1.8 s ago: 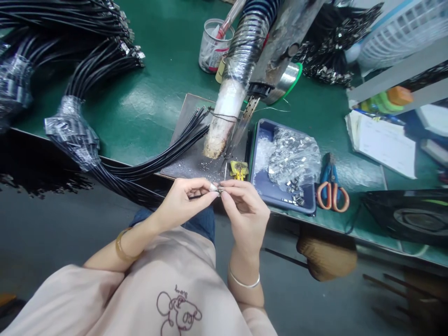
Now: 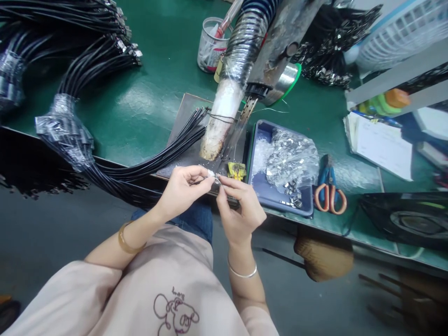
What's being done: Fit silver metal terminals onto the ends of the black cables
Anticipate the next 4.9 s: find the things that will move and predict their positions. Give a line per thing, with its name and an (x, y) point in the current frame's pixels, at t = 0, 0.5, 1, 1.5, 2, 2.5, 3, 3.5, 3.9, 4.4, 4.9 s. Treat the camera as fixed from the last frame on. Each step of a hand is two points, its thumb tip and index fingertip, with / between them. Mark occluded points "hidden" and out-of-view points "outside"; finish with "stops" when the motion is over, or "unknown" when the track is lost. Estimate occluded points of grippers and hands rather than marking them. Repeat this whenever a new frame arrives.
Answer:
black cable: (199, 181) (198, 177) (198, 177) (198, 177) (198, 178) (198, 176) (198, 177) (197, 179) (197, 178) (197, 179) (200, 190)
left hand: (220, 181)/(214, 186) (217, 179)/(214, 182) (217, 177)/(213, 182) (217, 178)/(213, 183) (216, 177)/(213, 183) (215, 175)/(211, 181) (215, 176)/(211, 182) (215, 179)/(212, 185) (216, 181)/(215, 185) (216, 181)/(216, 184) (215, 191)/(218, 190)
right hand: (221, 187)/(218, 190) (222, 182)/(219, 185) (221, 183)/(219, 186) (222, 181)/(219, 185) (222, 184)/(220, 189) (221, 180)/(219, 185) (221, 181)/(219, 184) (221, 184)/(219, 190) (219, 182)/(216, 185) (218, 184)/(216, 190) (228, 185)/(229, 190)

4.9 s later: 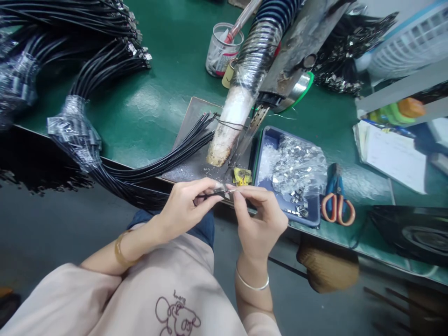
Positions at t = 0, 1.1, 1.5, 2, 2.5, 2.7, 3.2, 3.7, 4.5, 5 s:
black cable: (206, 195) (171, 212) (193, 201) (204, 203) (207, 203) (208, 202) (200, 196) (205, 184) stops
silver metal terminal: (227, 192) (225, 228) (218, 205) (224, 196) (227, 198) (227, 198) (225, 194) (224, 181) stops
small metal terminal cover: hidden (260, 182) (275, 186) (228, 197) (230, 198) (229, 198) (227, 195) (226, 181) stops
left hand: (221, 197)/(224, 196) (221, 229)/(215, 235) (217, 209)/(207, 215) (217, 201)/(211, 204) (216, 203)/(212, 210) (217, 203)/(213, 211) (222, 199)/(221, 204) (219, 186)/(220, 189) (218, 186)/(214, 192) (217, 187)/(213, 192)
right hand: (234, 192)/(235, 197) (264, 181)/(264, 186) (278, 187)/(277, 192) (234, 199)/(226, 202) (233, 197)/(225, 207) (231, 198)/(225, 208) (263, 204)/(268, 198) (229, 189)/(226, 195) (229, 193)/(227, 200) (227, 195)/(227, 203)

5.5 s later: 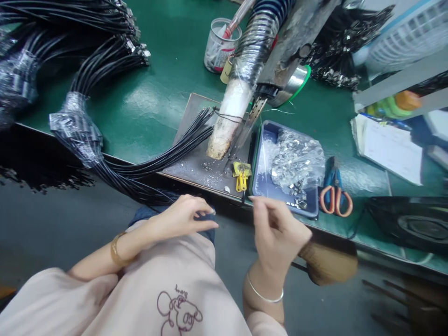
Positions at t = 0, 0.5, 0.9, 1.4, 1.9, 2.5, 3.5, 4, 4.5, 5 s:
black cable: (172, 199) (203, 200) (193, 201) (195, 200) (206, 193) (207, 192) hidden hidden hidden hidden
black cable: hidden hidden hidden hidden hidden hidden (196, 136) (179, 133) (174, 123) (151, 200)
silver metal terminal: (226, 182) (227, 189) (218, 202) (213, 199) (225, 198) (222, 197) hidden hidden hidden hidden
left hand: (216, 222)/(211, 220) (198, 194)/(195, 194) (217, 212)/(212, 206) (221, 208)/(209, 203) (221, 201)/(209, 196) (222, 203)/(217, 195) (193, 152)/(194, 144) (183, 128)/(185, 136) (183, 145)/(175, 144) (218, 187)/(210, 187)
right hand: (255, 200)/(248, 201) (227, 189)/(225, 191) (219, 201)/(218, 208) (217, 205)/(211, 199) (230, 198)/(225, 203) (225, 198)/(219, 203) (289, 189)/(288, 191) (278, 184)/(283, 191) (288, 188)/(292, 196) (282, 185)/(288, 195)

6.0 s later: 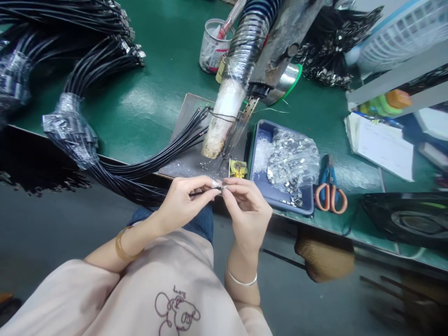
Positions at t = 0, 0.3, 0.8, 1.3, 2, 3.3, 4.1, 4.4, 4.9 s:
silver metal terminal: (222, 188) (223, 190) (218, 187) (221, 194) (217, 197) (219, 194) (217, 187) stops
left hand: (219, 191)/(219, 194) (218, 193)/(223, 194) (217, 191)/(217, 193) (217, 193)/(218, 199) (221, 198)/(209, 209) (212, 198)/(210, 200) (215, 188)/(211, 194) (216, 187)/(214, 192) (214, 191)/(210, 195)
right hand: (224, 189)/(222, 191) (225, 190)/(223, 193) (230, 191)/(227, 188) (238, 188)/(234, 195) (220, 198)/(217, 198) (225, 197)/(225, 198) (219, 196)/(219, 199) (220, 194)/(219, 198) (226, 196)/(230, 199)

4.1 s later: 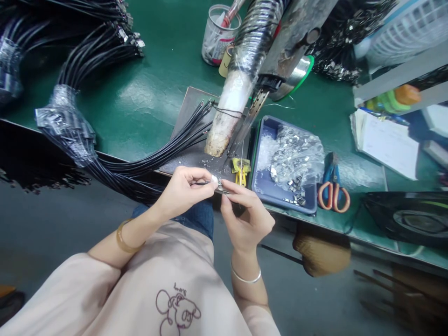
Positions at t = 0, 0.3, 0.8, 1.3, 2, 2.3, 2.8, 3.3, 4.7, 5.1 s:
black cable: (200, 183) (201, 181) (201, 183) (201, 183) (201, 173) (203, 170) (204, 169) (203, 170) (200, 173) (199, 186)
silver metal terminal: (220, 186) (220, 184) (221, 186) (221, 185) (222, 174) (224, 172) (225, 172) (224, 171) (221, 173) (224, 184)
left hand: (218, 187)/(214, 193) (219, 186)/(217, 191) (217, 190)/(212, 194) (218, 188)/(213, 193) (219, 178)/(220, 181) (220, 175)/(222, 177) (222, 173)/(224, 176) (220, 174)/(222, 176) (218, 175)/(220, 183) (219, 185)/(212, 200)
right hand: (222, 195)/(222, 199) (223, 193)/(223, 198) (230, 195)/(233, 199) (224, 194)/(225, 199) (225, 185)/(222, 191) (227, 180)/(223, 185) (227, 180)/(223, 183) (226, 178)/(223, 181) (227, 180)/(225, 185) (229, 184)/(230, 188)

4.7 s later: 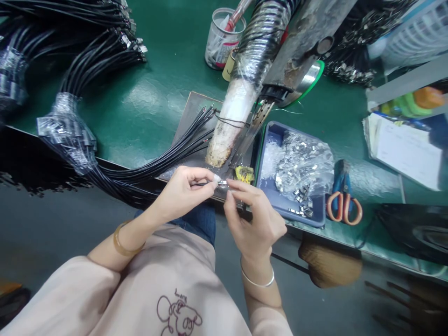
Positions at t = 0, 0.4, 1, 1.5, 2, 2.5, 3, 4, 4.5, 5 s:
black cable: (200, 183) (199, 197) (200, 190) (202, 183) (200, 183) (202, 204) (196, 208) (197, 196) (205, 205) (207, 204)
silver metal terminal: (223, 184) (225, 195) (223, 188) (224, 179) (223, 182) (228, 204) (219, 201) (223, 195) (227, 199) (230, 204)
small metal terminal cover: hidden hidden hidden hidden hidden hidden hidden (263, 207) (231, 199) (233, 204)
left hand: (219, 186)/(221, 194) (220, 196)/(212, 211) (219, 190)/(219, 200) (221, 182)/(219, 192) (220, 183)/(218, 194) (220, 205)/(216, 216) (211, 211)/(219, 211) (221, 206)/(215, 204) (218, 205)/(214, 206) (223, 206)/(215, 212)
right hand: (228, 191)/(226, 197) (231, 195)/(231, 201) (226, 193)/(225, 199) (227, 186)/(224, 191) (225, 191)/(223, 198) (232, 201)/(235, 208) (218, 208)/(216, 215) (264, 205)/(265, 207) (235, 198)/(226, 205) (239, 204)/(232, 211)

